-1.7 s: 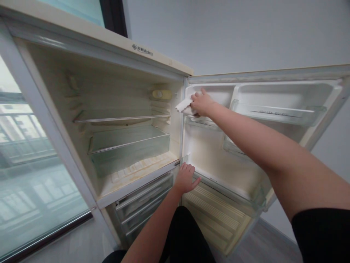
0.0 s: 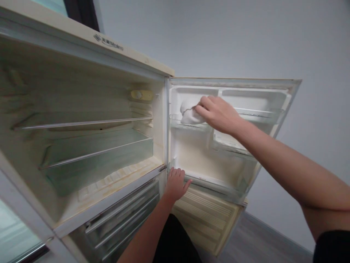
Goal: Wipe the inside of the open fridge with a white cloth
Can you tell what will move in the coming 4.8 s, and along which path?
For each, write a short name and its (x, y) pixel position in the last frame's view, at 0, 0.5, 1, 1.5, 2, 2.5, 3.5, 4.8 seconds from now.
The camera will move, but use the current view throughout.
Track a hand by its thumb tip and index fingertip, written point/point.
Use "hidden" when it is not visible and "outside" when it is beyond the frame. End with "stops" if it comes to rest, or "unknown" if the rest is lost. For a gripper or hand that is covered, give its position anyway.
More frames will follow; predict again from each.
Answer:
white cloth: (190, 114) (222, 90) (247, 103) (214, 116) (251, 110) (250, 131) (226, 143) (239, 135)
white upper fridge door with clear shelves: (221, 135) (215, 135) (215, 134) (216, 134) (214, 133) (215, 133) (216, 132) (215, 130)
right hand: (202, 112)/(197, 113) (222, 106)/(221, 103) (261, 103)/(252, 103) (213, 129)/(215, 118) (256, 122)/(250, 108) (258, 135)/(253, 132) (229, 147)/(228, 149) (245, 134)/(247, 130)

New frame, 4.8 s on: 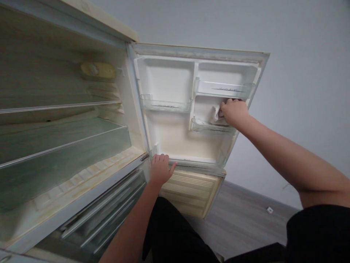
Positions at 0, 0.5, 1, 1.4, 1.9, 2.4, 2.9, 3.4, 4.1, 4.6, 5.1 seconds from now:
white cloth: (217, 115) (185, 136) (212, 142) (232, 147) (190, 137) (160, 125) (150, 124) (160, 126) (155, 135) (162, 140) (151, 128)
white upper fridge door with clear shelves: (194, 111) (192, 111) (192, 109) (193, 107) (187, 106) (188, 104) (191, 104) (193, 105) (194, 107) (196, 108) (197, 106)
right hand: (222, 113)/(223, 109) (193, 138)/(185, 127) unknown

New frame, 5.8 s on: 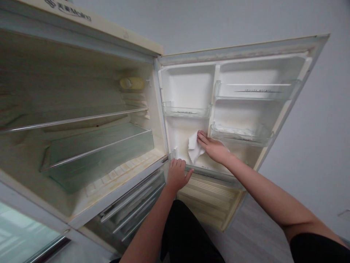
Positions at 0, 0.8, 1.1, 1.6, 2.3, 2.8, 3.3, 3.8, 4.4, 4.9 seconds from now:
white cloth: (195, 147) (196, 151) (221, 153) (215, 159) (162, 171) (173, 173) (185, 173) (237, 182) (186, 162) (205, 168)
left hand: (192, 169)/(186, 167) (192, 169)/(186, 167) (192, 169)/(186, 168) (193, 169)/(187, 167) (172, 198)/(170, 186) (168, 171)/(169, 166) (182, 166)/(178, 166) stops
right hand: (204, 145)/(196, 139) (207, 156)/(198, 149) (236, 153)/(225, 145) (224, 155)/(223, 154) (164, 168)/(164, 166) (175, 178)/(176, 171) (189, 173)/(188, 162) (243, 179)/(238, 169) (181, 157)/(180, 153) unknown

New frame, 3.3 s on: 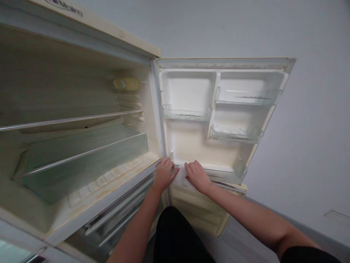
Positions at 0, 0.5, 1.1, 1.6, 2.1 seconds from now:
white cloth: (182, 176) (232, 182) (182, 165) (201, 170) (220, 174)
right hand: (186, 176)/(184, 164) (238, 180)/(233, 170) (178, 160)/(176, 156) unknown

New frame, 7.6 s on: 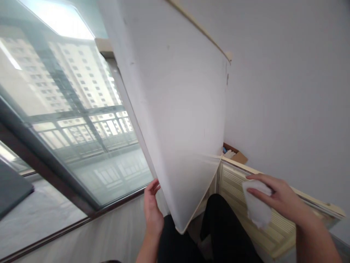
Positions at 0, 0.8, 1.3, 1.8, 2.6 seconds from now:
white cloth: (258, 204) (259, 200) (240, 195) (212, 209) (188, 201)
white upper fridge door with clear shelves: (178, 110) (170, 105) (174, 106) (180, 103) (180, 103)
left hand: (151, 194)/(156, 182) (154, 171)/(140, 162) (151, 167)/(141, 159) (211, 207)/(210, 202) (196, 201)/(198, 202)
right hand: (250, 189)/(246, 180) (252, 187)/(249, 180) (234, 183)/(232, 181) (211, 200)/(209, 202) (205, 215)/(202, 216)

